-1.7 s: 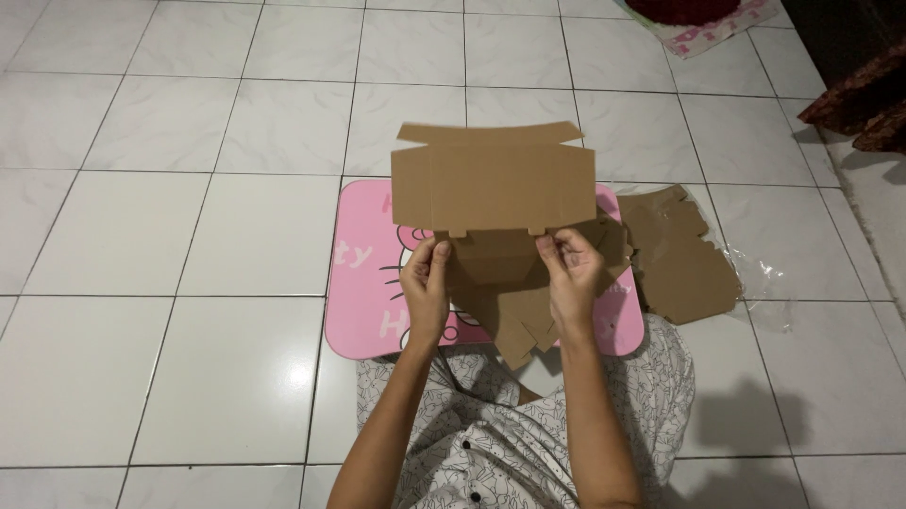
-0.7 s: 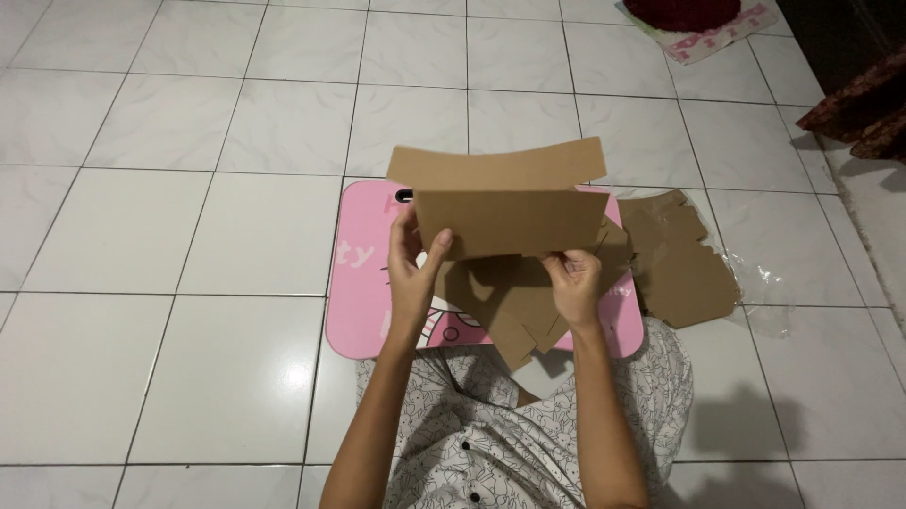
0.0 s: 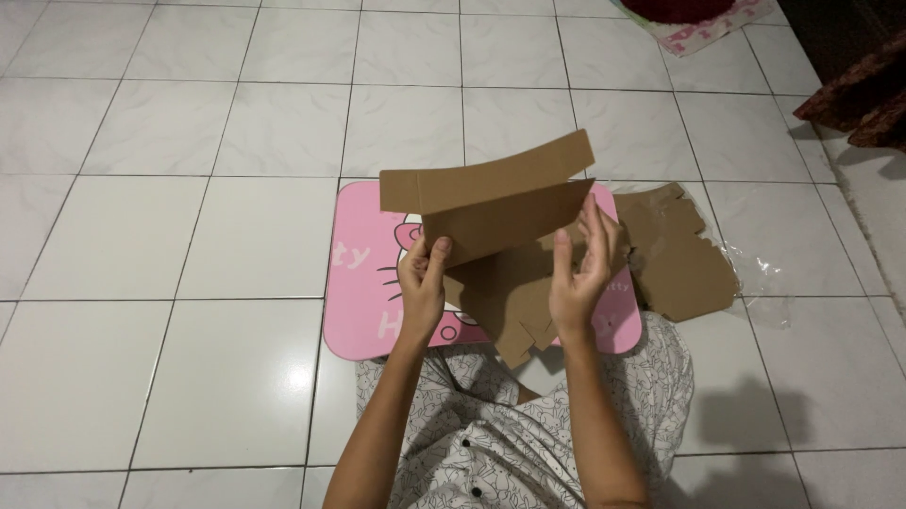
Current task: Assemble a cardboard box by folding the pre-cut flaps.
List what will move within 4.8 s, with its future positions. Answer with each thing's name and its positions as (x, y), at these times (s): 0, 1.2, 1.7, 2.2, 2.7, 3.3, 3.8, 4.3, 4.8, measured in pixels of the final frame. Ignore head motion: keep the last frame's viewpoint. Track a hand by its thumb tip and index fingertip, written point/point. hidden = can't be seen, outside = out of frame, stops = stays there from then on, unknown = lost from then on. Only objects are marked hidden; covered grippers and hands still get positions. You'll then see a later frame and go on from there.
brown pre-cut cardboard box: (495, 209) (496, 240) (488, 233) (495, 231) (500, 235) (495, 235) (488, 239) (500, 237) (489, 237)
left hand: (444, 237)/(456, 229) (447, 246)/(446, 236) (452, 253)/(445, 238) (449, 254)/(377, 222) (442, 242)/(416, 212) (431, 243)/(441, 242) (440, 246)/(449, 247) (477, 258)/(455, 217) unknown
right hand: (564, 231)/(591, 198) (542, 237)/(549, 239) (532, 257)/(546, 242) (534, 252)/(543, 249) (534, 252)/(535, 249) (563, 235)/(578, 210) (547, 232)/(543, 226) (574, 222)/(566, 215) (578, 232)/(570, 230)

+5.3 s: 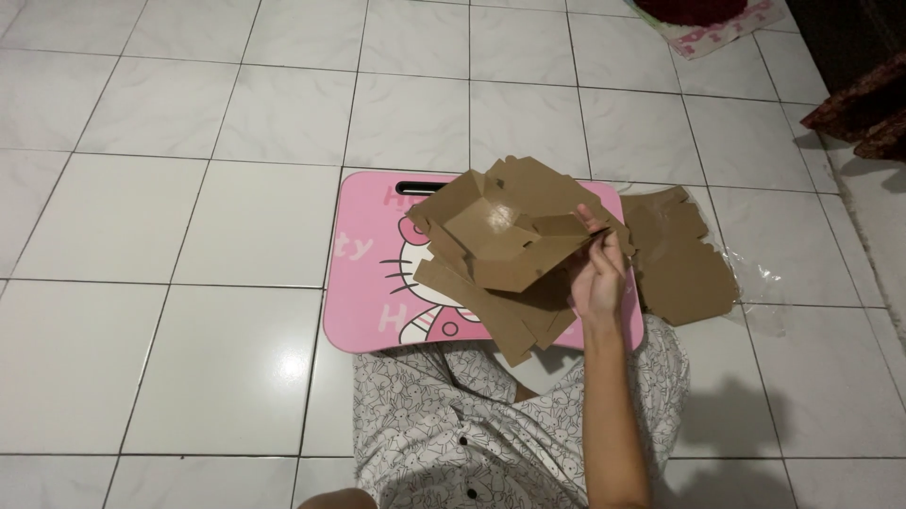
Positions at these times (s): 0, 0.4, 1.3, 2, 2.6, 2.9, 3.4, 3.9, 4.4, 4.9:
brown pre-cut cardboard box: (504, 233) (508, 256) (516, 242) (524, 225) (513, 211) (506, 218) stops
right hand: (602, 238)/(595, 233) (593, 228)/(583, 225) (628, 221)/(632, 213) (517, 255)/(536, 238) (528, 257)/(534, 246) (529, 259)/(521, 248) (532, 266)/(520, 255) (525, 265)/(513, 256) (521, 264)/(515, 260) (519, 262)/(534, 242)

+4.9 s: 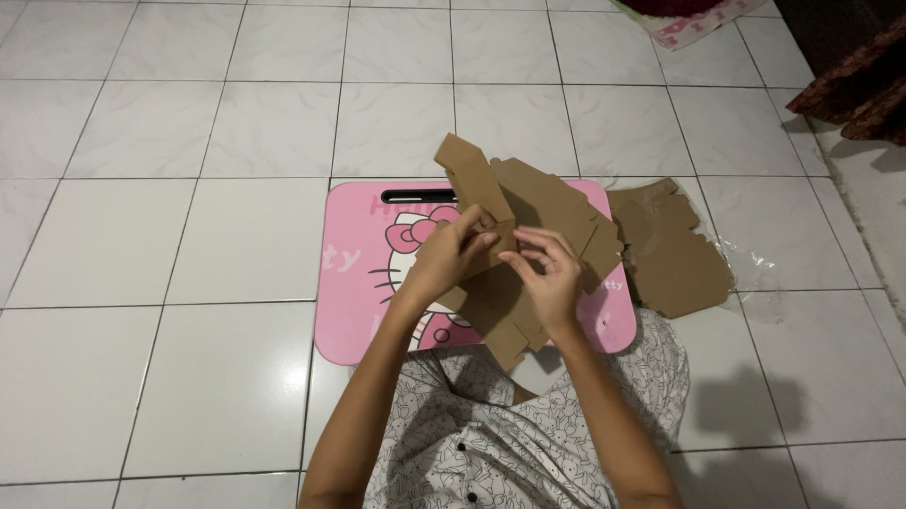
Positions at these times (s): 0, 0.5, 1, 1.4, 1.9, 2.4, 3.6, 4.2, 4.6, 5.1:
brown pre-cut cardboard box: (481, 209) (473, 209) (460, 225) (464, 226) (462, 217) (466, 216) (462, 223) (467, 227) (493, 218) (478, 225)
left hand: (495, 239)/(494, 231) (498, 253)/(495, 246) (479, 230)/(476, 207) (485, 231)/(472, 202) (484, 233)/(475, 218) (489, 240)/(488, 243) (488, 250)/(485, 250) (497, 247)/(497, 241) (493, 302)/(483, 262) (479, 281)/(477, 259)
right hand: (503, 255)/(517, 234) (496, 259)/(520, 230) (476, 277)/(499, 244) (496, 284)/(493, 249) (507, 263)/(514, 253) (523, 249)/(528, 250) (511, 255)/(520, 256) (518, 282)/(508, 205) (557, 213)/(560, 188) (555, 188)/(557, 193)

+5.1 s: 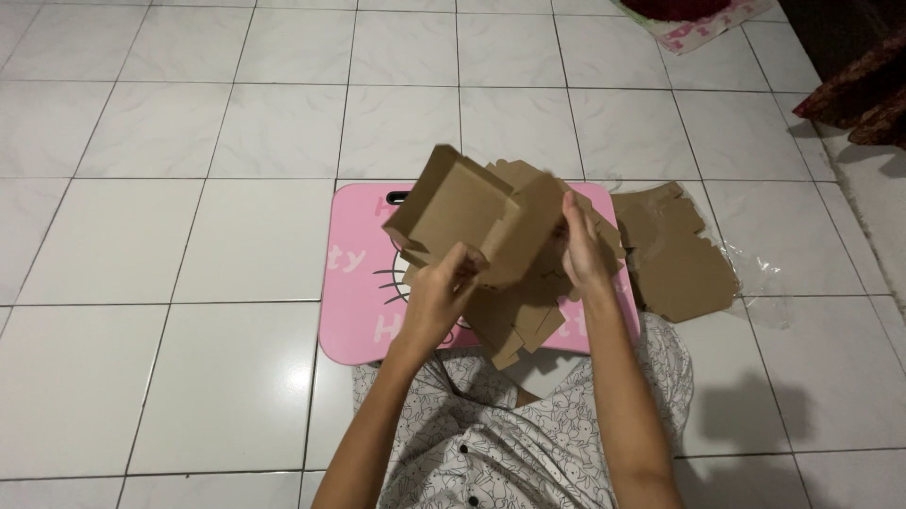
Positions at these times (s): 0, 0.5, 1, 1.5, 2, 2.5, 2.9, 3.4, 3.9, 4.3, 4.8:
brown pre-cut cardboard box: (481, 226) (461, 248) (464, 247) (465, 248) (460, 247) (457, 247) (456, 246) (453, 246) (447, 247) (441, 254) (445, 238)
left hand: (482, 281)/(480, 260) (499, 249)/(490, 236) (498, 249)/(494, 246) (493, 252)/(494, 258) (494, 254)/(488, 246) (495, 257)/(491, 243) (495, 256)/(492, 243) (491, 257)/(489, 245) (481, 258)/(483, 253) (482, 260)/(483, 252) (465, 249)/(462, 246)
right hand: (559, 189)/(561, 194) (506, 242)/(511, 248) (513, 240)/(522, 245) (515, 244)/(526, 249) (509, 251)/(520, 246) (508, 251)/(520, 252) (514, 249)/(517, 250) (507, 250)/(513, 250) (501, 250)/(498, 237) (505, 248)/(501, 243) (479, 273)/(487, 258)

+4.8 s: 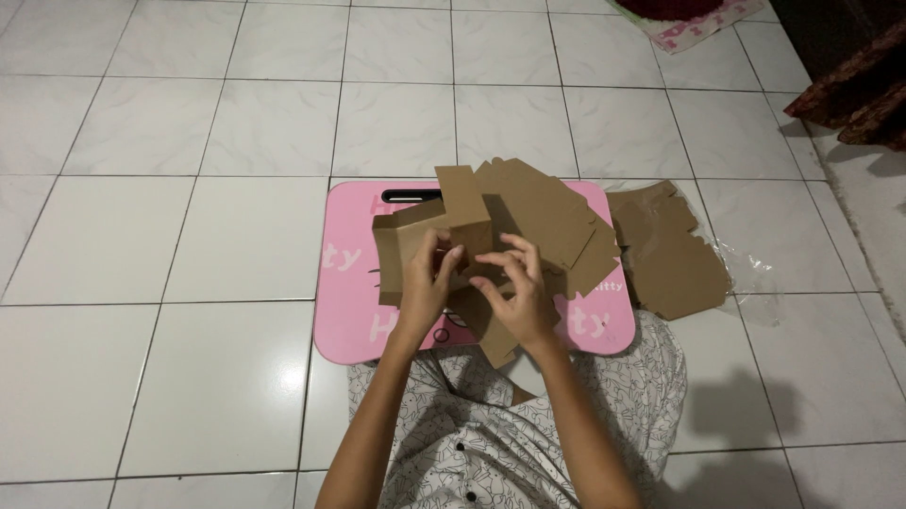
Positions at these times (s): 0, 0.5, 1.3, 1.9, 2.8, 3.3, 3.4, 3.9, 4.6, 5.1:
brown pre-cut cardboard box: (442, 238) (444, 234) (442, 235) (442, 236) (451, 243) (453, 248) (455, 239) (476, 237) stops
left hand: (462, 248)/(459, 245) (466, 255)/(458, 255) (466, 259)/(467, 252) (466, 259)/(466, 253) (488, 270)/(472, 273) (491, 274)/(479, 244) (484, 263)/(463, 238) (450, 266)/(427, 232) (469, 273)/(466, 257) (479, 276)/(476, 258)
right hand: (476, 272)/(484, 257) (484, 265)/(497, 264) (490, 262)/(501, 264) (503, 262)/(507, 260) (506, 263)/(515, 235) (493, 285)/(488, 228) (495, 284)/(509, 220) (518, 286)/(548, 216) (501, 279)/(494, 264) (502, 281)/(500, 286)

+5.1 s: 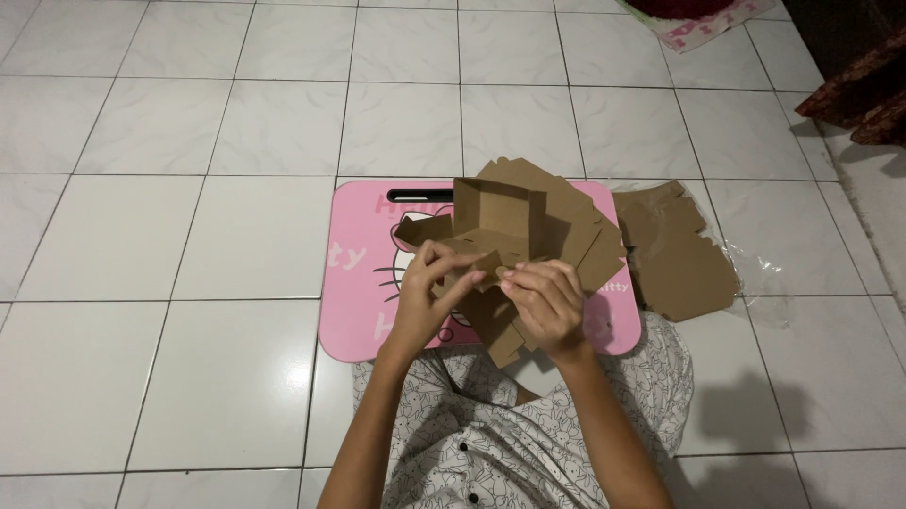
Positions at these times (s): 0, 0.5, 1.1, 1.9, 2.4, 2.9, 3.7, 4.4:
left hand: (482, 275)/(479, 257) (492, 288)/(490, 272) (492, 290)/(492, 274) (485, 293)/(484, 283) (455, 306)/(462, 297) (458, 309)/(460, 308) (433, 298)/(442, 273) (484, 287)/(486, 284)
right hand: (505, 281)/(503, 285) (502, 281)/(499, 288) (504, 281)/(503, 290) (502, 287)/(506, 302) (477, 278)/(463, 272) (460, 295)/(448, 289) (494, 294)/(484, 294) (513, 294)/(512, 282)

